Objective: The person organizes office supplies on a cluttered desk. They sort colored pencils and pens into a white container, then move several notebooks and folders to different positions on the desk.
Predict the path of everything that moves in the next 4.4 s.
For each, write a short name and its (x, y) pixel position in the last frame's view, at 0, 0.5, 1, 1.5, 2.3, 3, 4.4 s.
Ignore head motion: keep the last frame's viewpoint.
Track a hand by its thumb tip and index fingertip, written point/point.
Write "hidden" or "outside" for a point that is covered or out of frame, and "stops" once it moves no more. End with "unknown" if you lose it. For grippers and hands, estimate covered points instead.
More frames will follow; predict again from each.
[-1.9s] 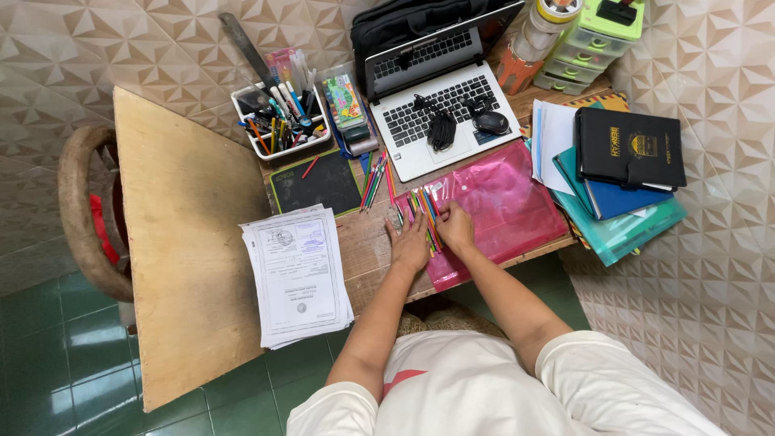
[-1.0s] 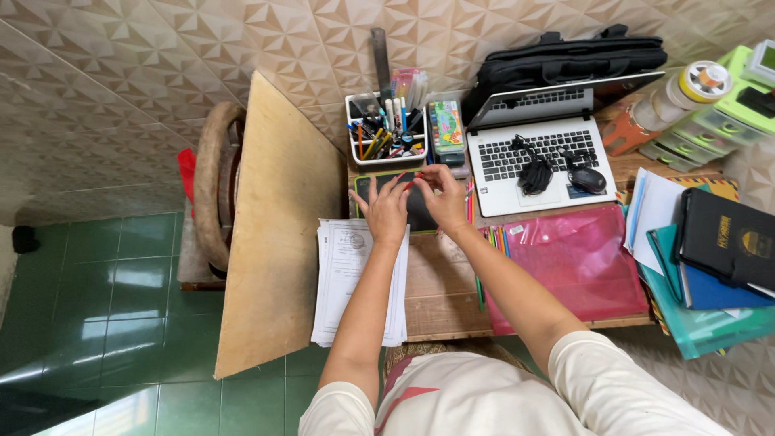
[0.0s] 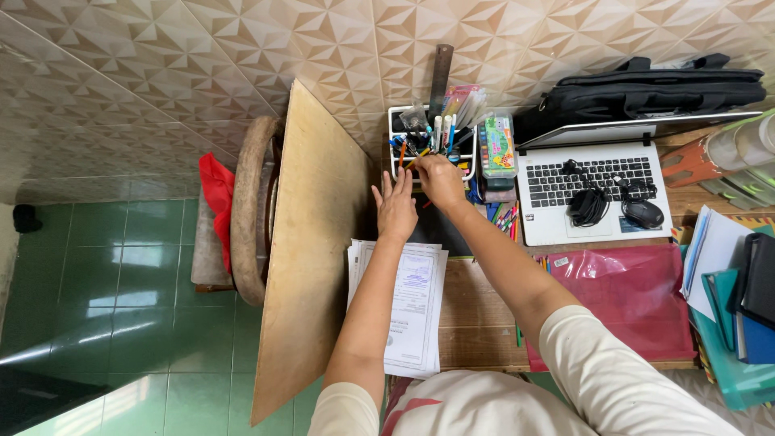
blue colored pencil: hidden (546, 277) (546, 277) (546, 276) (546, 276) (498, 241) (411, 157)
left hand: (412, 202)/(407, 172) (426, 208)/(415, 180) (480, 251)/(464, 223) (537, 300)/(531, 268) (546, 320)/(538, 287) (488, 257)/(489, 247) (405, 204)/(400, 171)
right hand: (418, 166)/(417, 162) (434, 197)/(428, 171) (483, 249)/(489, 221) (545, 293)/(553, 274) (560, 306)/(565, 306) (508, 260)/(511, 250) (420, 170)/(411, 146)

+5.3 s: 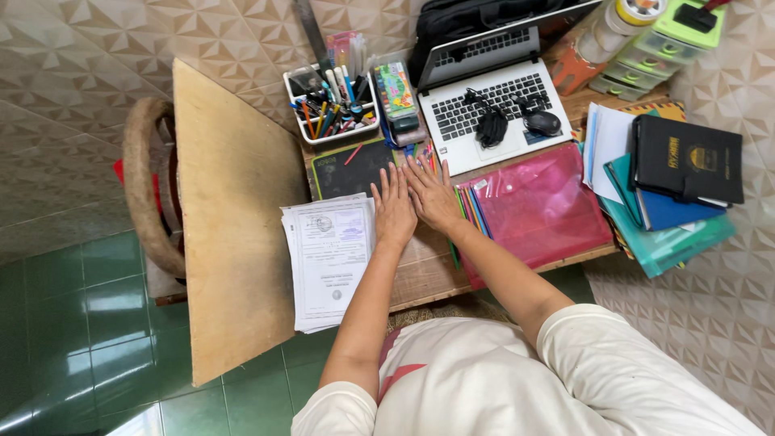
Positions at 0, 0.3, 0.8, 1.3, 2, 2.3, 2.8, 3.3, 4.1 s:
mauve colored pencil: (480, 211) (480, 211) (480, 211) (482, 208) (429, 187) (372, 161) (310, 122) hidden hidden
left hand: (409, 195)/(399, 167) (450, 220)/(446, 188) (472, 240)/(469, 211) (471, 243)/(467, 212) (422, 197)/(418, 187) (370, 172)/(365, 158) (323, 161)/(301, 136) (325, 170)/(305, 143) (401, 191)/(388, 161)
right hand: (411, 192)/(405, 165) (462, 205)/(462, 187) (487, 225)/(492, 221) (487, 226)/(490, 218) (433, 186)/(435, 173) (375, 159)/(380, 153) (312, 122)/(316, 118) (318, 127)/(314, 108) (402, 182)/(395, 157)

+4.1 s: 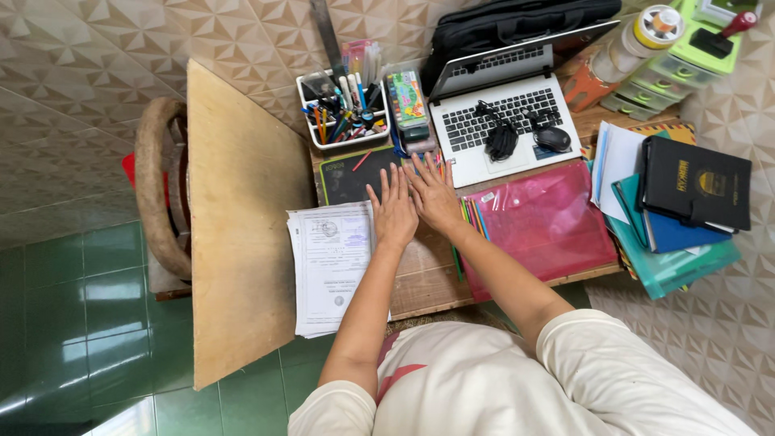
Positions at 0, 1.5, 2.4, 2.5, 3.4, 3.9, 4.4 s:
light blue colored pencil: (482, 220) (481, 222) (360, 157) (350, 143) (326, 131) hidden hidden
left hand: (410, 199)/(399, 169) (473, 240)/(467, 208) (362, 169)/(349, 147) (352, 165)/(334, 140) (331, 171)/(317, 143) (377, 184)/(361, 156) (447, 226)/(442, 196)
right hand: (412, 190)/(406, 165) (487, 230)/(488, 223) (364, 150)/(371, 144) (353, 143)/(360, 137) (340, 131)/(329, 116) (381, 174)/(371, 155) (455, 212)/(454, 199)

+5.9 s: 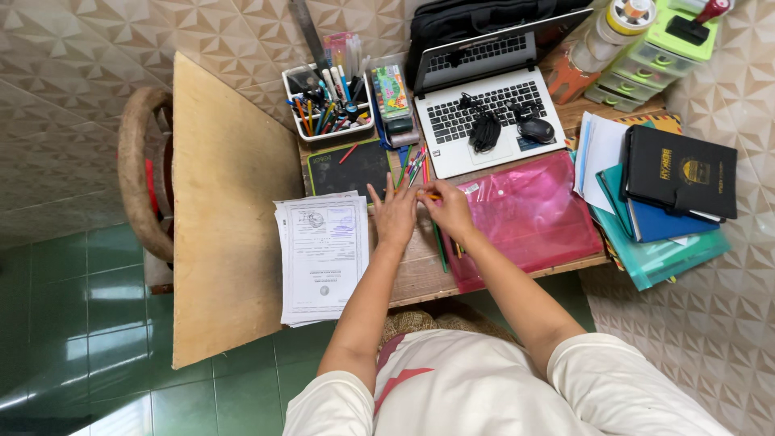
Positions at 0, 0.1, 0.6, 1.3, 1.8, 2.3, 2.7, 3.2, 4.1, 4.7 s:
orange colored pencil: (430, 196) (412, 175) (348, 111) (332, 78) stops
black colored pencil: hidden hidden hidden hidden hidden (453, 192) (460, 199) (467, 206) (451, 205) (333, 132)
left hand: (417, 200)/(417, 186) (398, 187)/(398, 176) (353, 139)/(343, 119) (344, 123)/(315, 88) (343, 125)/(313, 90) (390, 170)/(380, 139) (438, 209)/(433, 179) (461, 236)/(459, 211) (439, 211)/(440, 185) (342, 150)/(335, 127)
right hand: (421, 196)/(425, 187) (409, 178)/(416, 166) (351, 112)/(354, 103) (328, 78)/(326, 70) (348, 89)/(331, 59) (394, 164)/(387, 137) (451, 198)/(451, 186) (469, 224)/(477, 222) (446, 206)/(447, 199) (343, 131)/(342, 125)

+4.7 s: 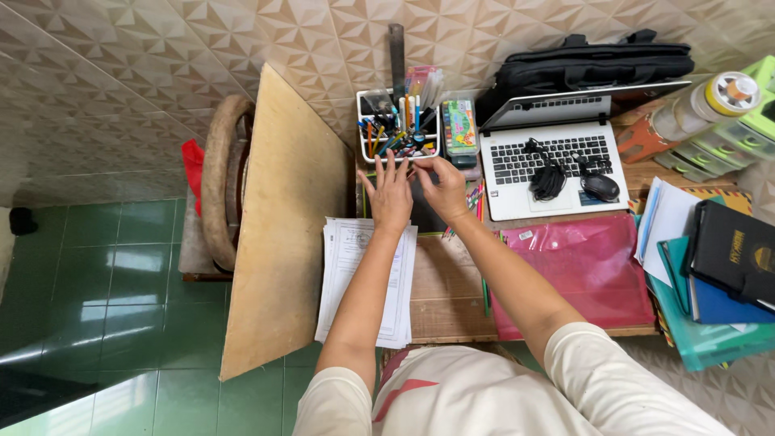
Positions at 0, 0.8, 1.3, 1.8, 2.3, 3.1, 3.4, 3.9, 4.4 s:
black colored pencil: (414, 171) (376, 133) hidden hidden hidden hidden hidden hidden hidden
crimson colored pencil: hidden hidden hidden (510, 253) (510, 253) (512, 254) (492, 255) (426, 189) (393, 138)
left hand: (408, 181)/(405, 157) (381, 180)/(368, 149) (396, 179)/(381, 154) (454, 228)/(442, 201) (502, 275)/(500, 247) (499, 278)/(498, 248) (484, 256)/(484, 240) (422, 193)/(417, 190) (393, 173)/(369, 140)
right hand: (419, 167)/(420, 162) (386, 141)/(386, 136) (404, 163)/(399, 144) (459, 225)/(462, 198) (515, 275)/(519, 265) (516, 272)/(519, 267) (494, 257)/(496, 251) (434, 187)/(440, 177) (401, 129)/(407, 123)

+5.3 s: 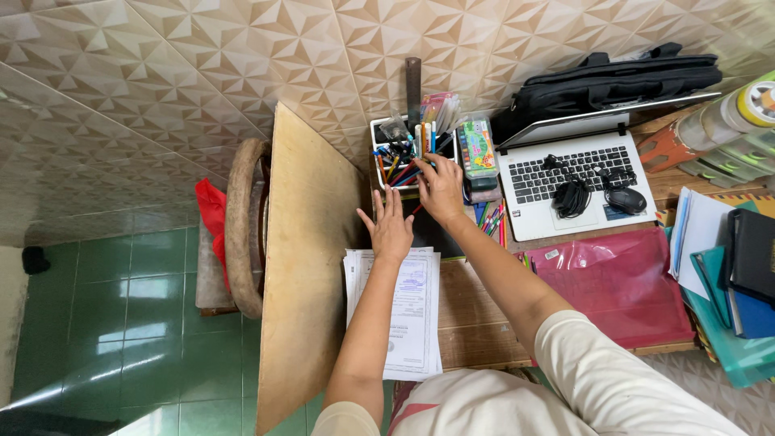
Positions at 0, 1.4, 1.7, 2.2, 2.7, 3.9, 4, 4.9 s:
dark purple colored pencil: (532, 264) (555, 284) (553, 285) (519, 282) (448, 225) (410, 174) stops
left hand: (412, 218)/(393, 189) (541, 307)/(541, 280) (540, 310)/(536, 282) (511, 280)/(512, 264) (442, 230)/(441, 213) (406, 209)/(396, 179) (409, 209)/(398, 180) (422, 235)/(410, 214)
right hand: (420, 179)/(418, 161) (551, 300)/(556, 293) (553, 298)/(558, 297) (524, 287)/(526, 281) (459, 228)/(462, 215) (422, 178)/(415, 156) (424, 184)/(418, 166) (429, 227)/(417, 204)

